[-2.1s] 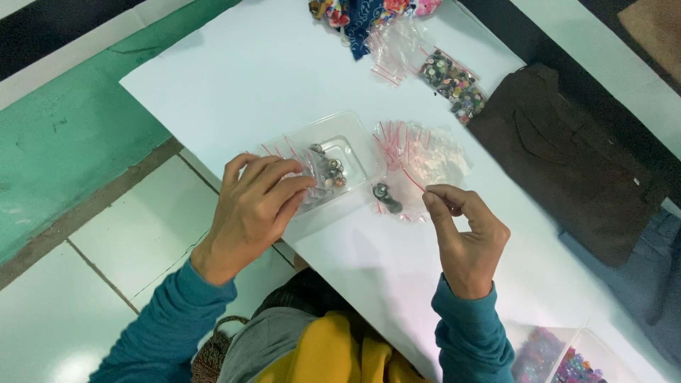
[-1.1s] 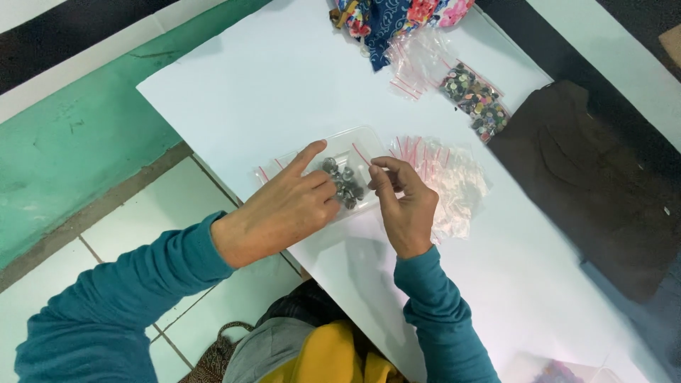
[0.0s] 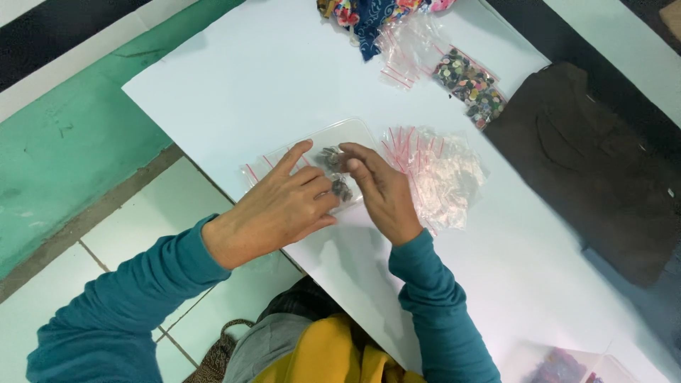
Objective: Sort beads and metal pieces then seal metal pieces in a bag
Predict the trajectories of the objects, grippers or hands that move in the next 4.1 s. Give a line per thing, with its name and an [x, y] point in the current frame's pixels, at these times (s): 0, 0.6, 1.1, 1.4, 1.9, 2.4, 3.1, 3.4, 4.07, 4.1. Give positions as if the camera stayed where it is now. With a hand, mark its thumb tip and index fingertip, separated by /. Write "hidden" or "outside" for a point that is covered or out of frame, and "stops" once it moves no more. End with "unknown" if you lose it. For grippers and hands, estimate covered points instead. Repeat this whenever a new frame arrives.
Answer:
small zip bag of metal buttons: [332, 160] [275, 128] stops
left hand: [335, 217]/[327, 205] [486, 342]/[491, 342] outside outside outside outside outside outside outside outside
right hand: [354, 160]/[342, 144] [507, 322]/[493, 297] outside outside outside outside outside outside outside outside

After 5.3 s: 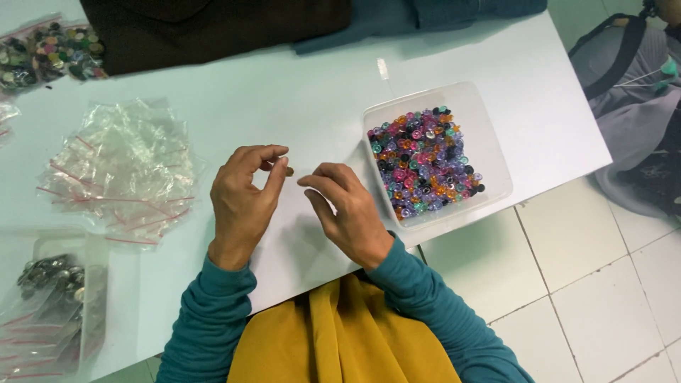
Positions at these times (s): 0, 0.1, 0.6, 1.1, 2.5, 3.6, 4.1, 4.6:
round metal button: hidden hidden hidden hidden [413, 129] [411, 130] [408, 144] [404, 153]
left hand: [284, 160]/[285, 151] [312, 159]/[313, 150] [403, 142]/[411, 139] [400, 131]/[403, 132] [410, 128]/[419, 123] [409, 127]/[417, 123] [404, 141]/[412, 138] [398, 152]/[408, 143]
right hand: [310, 189]/[300, 181] [336, 194]/[328, 186] [486, 181]/[475, 171] [463, 188]/[458, 172] [429, 151]/[436, 138] [441, 148]/[435, 138] [430, 169]/[431, 162] [450, 175]/[453, 161]

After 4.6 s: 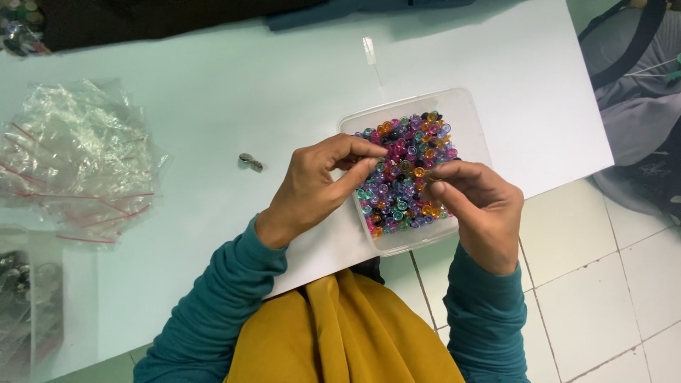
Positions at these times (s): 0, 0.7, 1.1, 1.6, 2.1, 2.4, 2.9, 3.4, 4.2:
round metal button: [381, 160] [241, 192] [249, 181] [243, 182] [238, 184] stops
round metal button: [430, 179] [259, 194] [259, 181] stops
left hand: [372, 162]/[384, 151] [228, 196]/[231, 191] [234, 188]/[236, 182] [232, 187]/[231, 174] [385, 188]/[396, 173] [390, 175]/[401, 161] [377, 167]/[395, 156] [379, 164]/[390, 151] [379, 166]/[391, 150]
right hand: [432, 186]/[436, 171] [259, 199]/[248, 194] [260, 187]/[247, 175] [264, 212]/[251, 194] [403, 237]/[400, 221] [412, 231]/[409, 216] [404, 165]/[414, 160] [369, 210]/[377, 195] [395, 191]/[395, 201]

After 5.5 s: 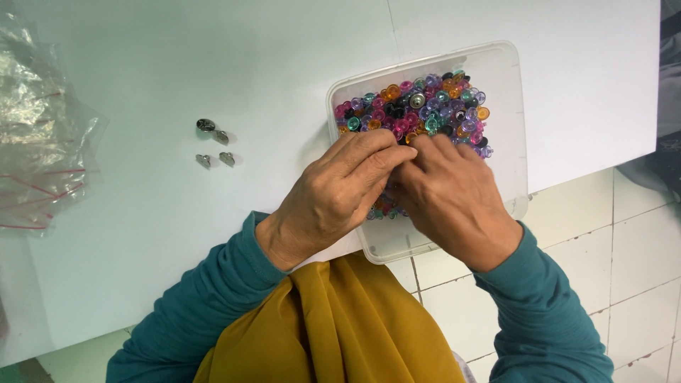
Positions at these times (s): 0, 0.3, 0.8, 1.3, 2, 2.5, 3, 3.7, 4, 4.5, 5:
left hand: [391, 164]/[406, 146] [386, 160]/[406, 146] [385, 160]/[409, 147] [390, 162]/[408, 148] [397, 202]/[406, 189] [385, 190]/[396, 173] [390, 190]/[403, 172] stops
right hand: [394, 172]/[408, 171] [398, 190]/[392, 207] [378, 192]/[389, 205] [384, 188]/[388, 183] [411, 187]/[403, 178] [419, 211]/[381, 202] [447, 208]/[409, 211] [481, 211]/[433, 205] [456, 189]/[401, 166] [453, 189]/[434, 172] [492, 197]/[454, 181]

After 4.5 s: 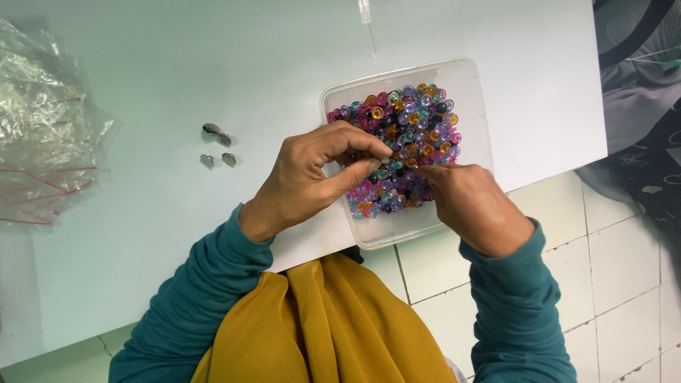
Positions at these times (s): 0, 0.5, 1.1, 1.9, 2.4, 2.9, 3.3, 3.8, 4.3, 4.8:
round metal button: [384, 161] [384, 162] [384, 163] [384, 163] [385, 163] [381, 170] [256, 203] [216, 192] hidden hidden
dark round metal button: hidden hidden hidden [413, 180] [436, 187] [408, 197] [320, 226] [229, 191] stops
left hand: [375, 163]/[386, 151] [375, 164]/[387, 152] [374, 163]/[386, 151] [375, 163]/[387, 151] [375, 163]/[386, 151] [371, 179]/[382, 158] [235, 216]/[238, 199] [189, 200]/[188, 193] [188, 194]/[188, 183] [267, 184]/[277, 169]
right hand: [433, 183]/[416, 169] [464, 179]/[431, 166] [417, 192]/[409, 187] [418, 177]/[408, 168] [445, 187]/[437, 177] [417, 196]/[409, 188] [322, 231]/[312, 224] [228, 188]/[211, 187] [229, 185]/[221, 181] [311, 267]/[291, 283]

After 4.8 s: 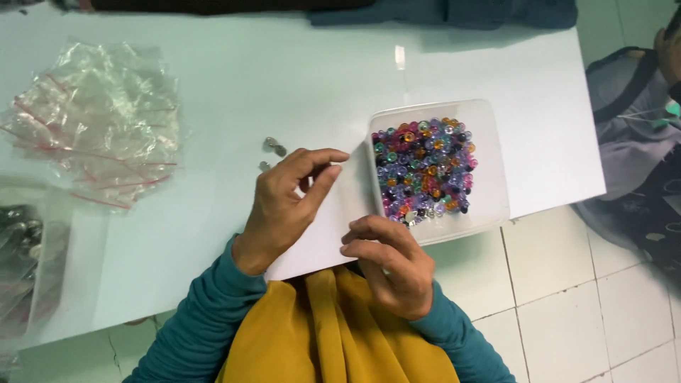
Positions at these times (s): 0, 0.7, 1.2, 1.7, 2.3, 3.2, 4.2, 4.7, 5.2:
round metal button: hidden hidden [437, 174] [431, 182] [389, 190] [313, 206] [243, 214] [255, 212] [255, 212]
round metal button: hidden hidden hidden hidden [429, 175] [347, 202] [266, 215] [269, 216] [273, 218]
left hand: [336, 169]/[345, 158] [424, 171]/[438, 161] [438, 176]/[447, 161] [429, 180]/[436, 174] [402, 191]/[406, 189] [312, 210]/[319, 197] [257, 214]/[250, 196] [275, 189]/[264, 164] [406, 173]/[416, 156]
right hand: [361, 243]/[348, 251] [447, 181]/[445, 176] [439, 179]/[434, 175] [457, 165]/[456, 161] [430, 180]/[433, 177] [356, 203]/[358, 198] [273, 210]/[273, 189] [289, 192]/[286, 164] [440, 142]/[430, 126]

